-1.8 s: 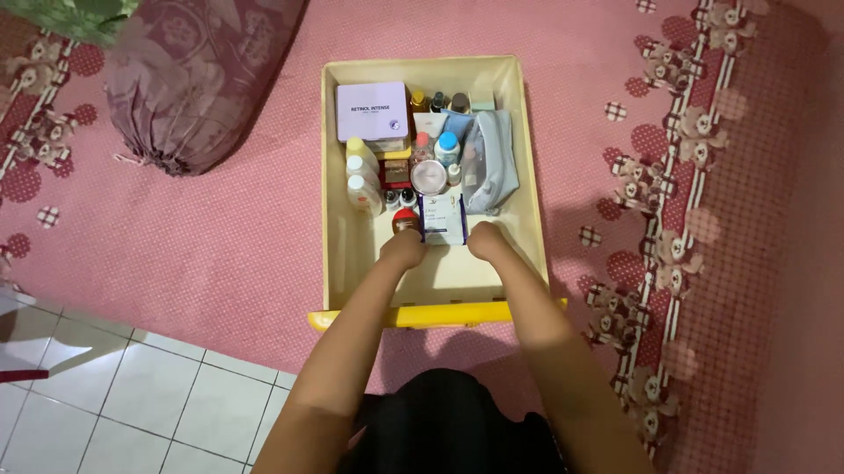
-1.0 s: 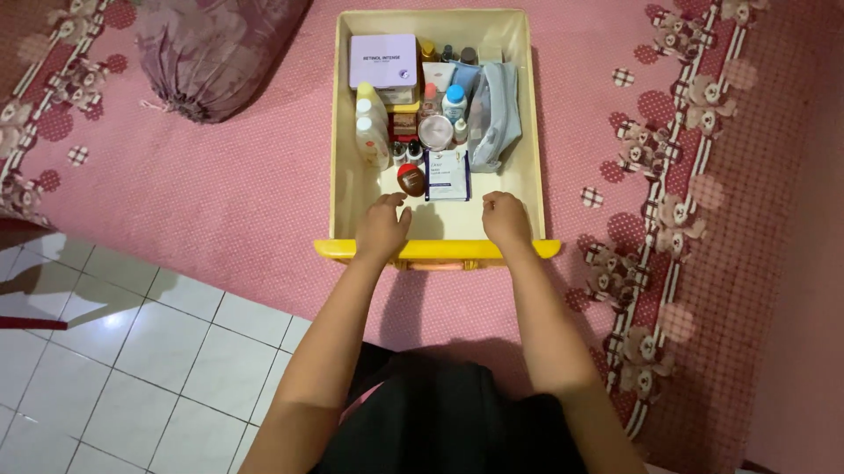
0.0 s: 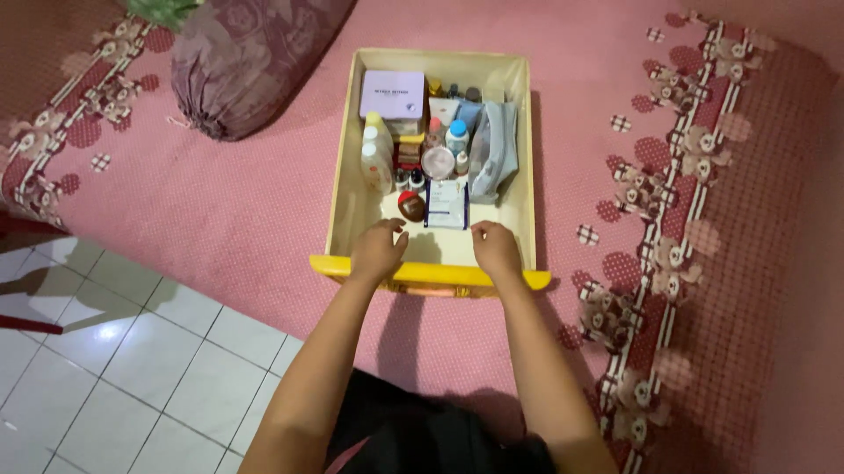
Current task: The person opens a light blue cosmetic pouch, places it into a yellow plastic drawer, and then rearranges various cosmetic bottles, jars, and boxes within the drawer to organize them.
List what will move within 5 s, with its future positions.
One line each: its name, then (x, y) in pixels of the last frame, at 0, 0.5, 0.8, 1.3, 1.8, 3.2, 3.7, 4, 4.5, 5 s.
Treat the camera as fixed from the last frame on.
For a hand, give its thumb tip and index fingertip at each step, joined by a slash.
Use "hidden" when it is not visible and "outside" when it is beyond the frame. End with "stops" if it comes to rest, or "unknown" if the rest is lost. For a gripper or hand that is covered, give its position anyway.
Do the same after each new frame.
left hand: (405, 233)/(404, 225) (410, 186)/(410, 175) (403, 135)/(405, 129) (423, 88)/(424, 79) (425, 93)/(424, 83) (384, 169)/(390, 160) (420, 144)/(424, 134) (430, 133)/(430, 115) (433, 133)/(430, 123) (424, 135)/(434, 123)
right hand: (479, 230)/(472, 229) (470, 182)/(468, 177) (466, 127)/(464, 123) (456, 86)/(454, 80) (449, 89)/(453, 78) (444, 169)/(444, 163) (452, 144)/(463, 128) (452, 141)/(469, 120) stops

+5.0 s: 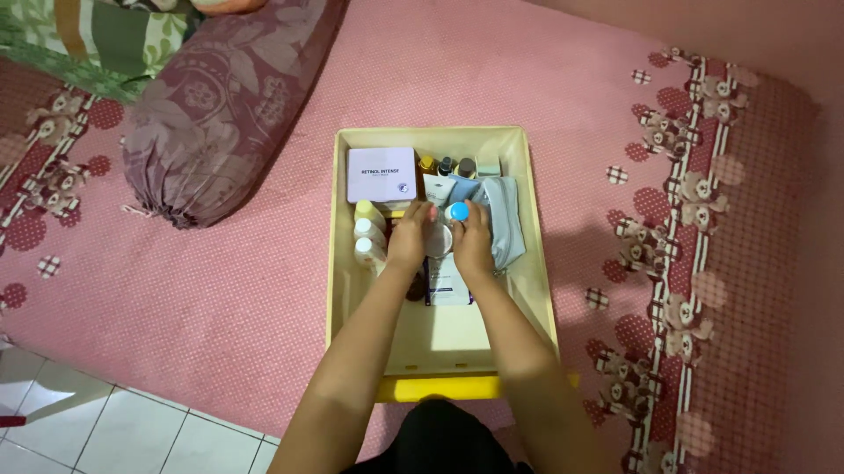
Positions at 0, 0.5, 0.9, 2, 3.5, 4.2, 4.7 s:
blue-capped bottle: (456, 213) (459, 239) (438, 268) (407, 297) stops
clear bottle with pink cap: (433, 215) (427, 245) (409, 276) (388, 298) hidden hidden hidden
left hand: (424, 220)/(433, 206) (420, 254)/(426, 239) (403, 284)/(408, 268) (377, 304)/(382, 302) (388, 272)/(392, 265) (422, 229)/(425, 223) (409, 237)/(410, 230)
right hand: (451, 222)/(466, 202) (455, 253)/(468, 233) (434, 282)/(446, 260) (404, 305)/(409, 290) (446, 272)/(445, 264) (494, 221)/(500, 213) (506, 218)/(512, 213)

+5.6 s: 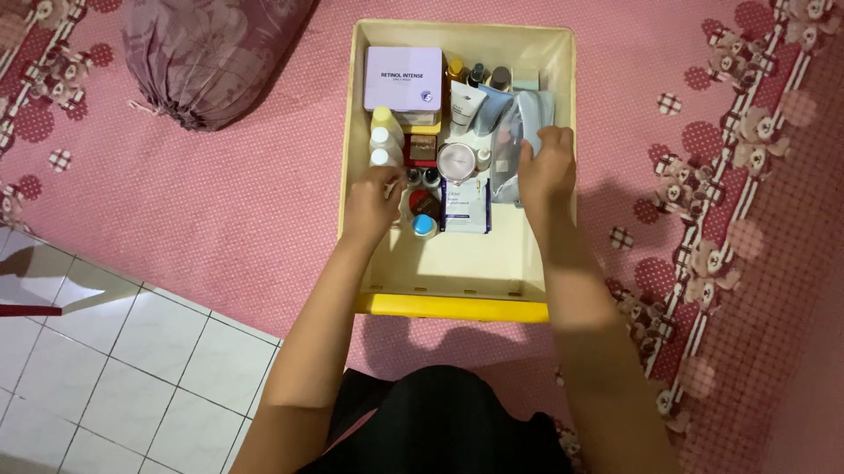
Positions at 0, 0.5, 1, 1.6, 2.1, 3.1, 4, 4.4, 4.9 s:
blue-capped bottle: (423, 225) (423, 225) (421, 226) (440, 203) (488, 125) (478, 125) stops
clear bottle with pink cap: hidden (395, 218) (392, 217) (402, 206) (447, 116) hidden (451, 122) stops
left hand: (402, 186)/(402, 175) (389, 194)/(391, 182) (393, 225)/(397, 216) (396, 207)/(403, 193) (443, 123)/(448, 104) (447, 132)/(456, 118) (428, 176)/(423, 172) (425, 217)/(423, 207) (423, 220)/(421, 210)
right hand: (526, 145)/(538, 139) (473, 170)/(475, 167) (420, 238)/(414, 211) (441, 207)/(444, 182) (492, 137)/(497, 109) (486, 131)/(484, 111) (469, 177)/(466, 175) (467, 203)/(461, 197) (469, 181)/(470, 178)

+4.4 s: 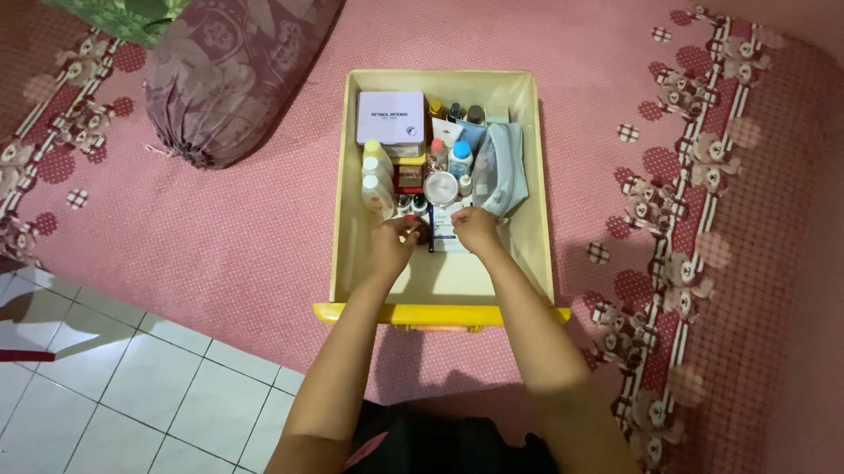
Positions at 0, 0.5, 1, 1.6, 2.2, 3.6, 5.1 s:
left hand: (415, 235)/(414, 226) (414, 237)/(413, 229) (413, 236)/(413, 231) (413, 239)/(414, 236) (409, 240)/(411, 238) (408, 238)/(410, 239) (451, 275)/(430, 270)
right hand: (455, 226)/(449, 221) (457, 208)/(458, 207) (452, 210)/(452, 200) (447, 214)/(449, 203) (451, 224)/(453, 205) (451, 249)/(457, 247) (463, 261)/(471, 260)

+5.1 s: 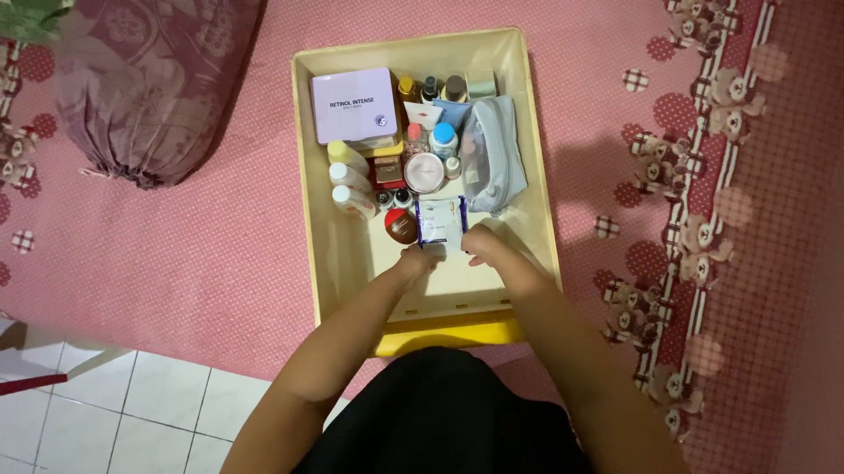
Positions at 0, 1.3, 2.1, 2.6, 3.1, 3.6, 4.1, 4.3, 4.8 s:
white dropper bottle with black cap: (402, 198) (402, 198) (406, 188) (386, 224) stops
small dropper bottle with dark cap: (385, 199) (385, 199) (385, 199) (385, 199) (385, 199) (385, 199) (395, 201) (400, 199) (393, 241)
left hand: (453, 262)/(430, 257) (383, 236)/(383, 228) (382, 234)/(382, 223) (387, 236)/(382, 221) (398, 236)/(392, 227) (378, 242)/(380, 230) (363, 228)/(378, 220) (367, 229)/(377, 223) (372, 229)/(376, 223)
right hand: (464, 250)/(473, 243) (413, 195)/(413, 178) (410, 193)/(406, 178) (393, 228)/(386, 215) (393, 228)/(386, 216) (405, 204)/(401, 196) (403, 200)/(399, 189) (408, 203)/(405, 188) (397, 245)/(392, 233)

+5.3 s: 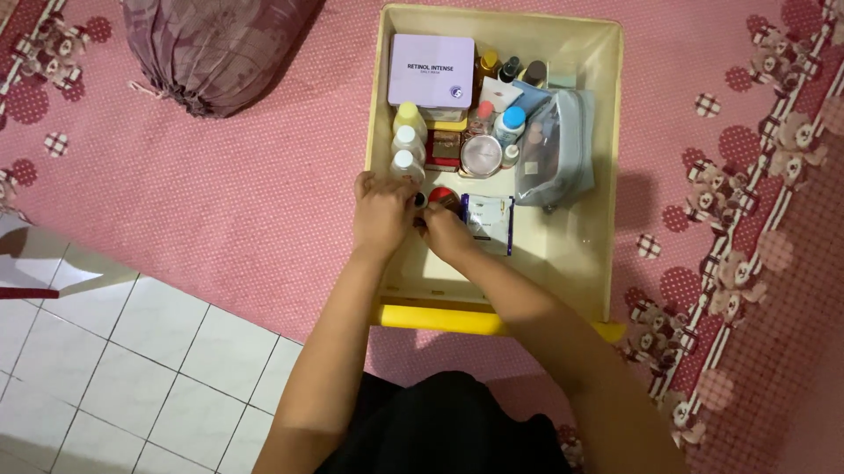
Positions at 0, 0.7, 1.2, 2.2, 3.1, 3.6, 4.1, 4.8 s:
small white bottle: (510, 155) (509, 146) (490, 171) (446, 224) (429, 234) stops
brown jar with red cap: (443, 200) (443, 200) (443, 200) (443, 200) (443, 200) (441, 207) (444, 228) (447, 238)
left hand: (412, 201)/(417, 193) (411, 194)/(418, 184) (413, 198)/(419, 188) (410, 201)/(414, 194) (412, 201)/(417, 196) (413, 206)/(416, 199) (406, 204)/(415, 196) (431, 197)/(436, 190)
right hand: (424, 231)/(424, 221) (508, 150)/(508, 148) (518, 148)/(520, 143) (455, 220)/(448, 215) (454, 201)/(450, 192) (448, 215)/(443, 199) (447, 234)/(439, 215) (492, 168)/(498, 164)

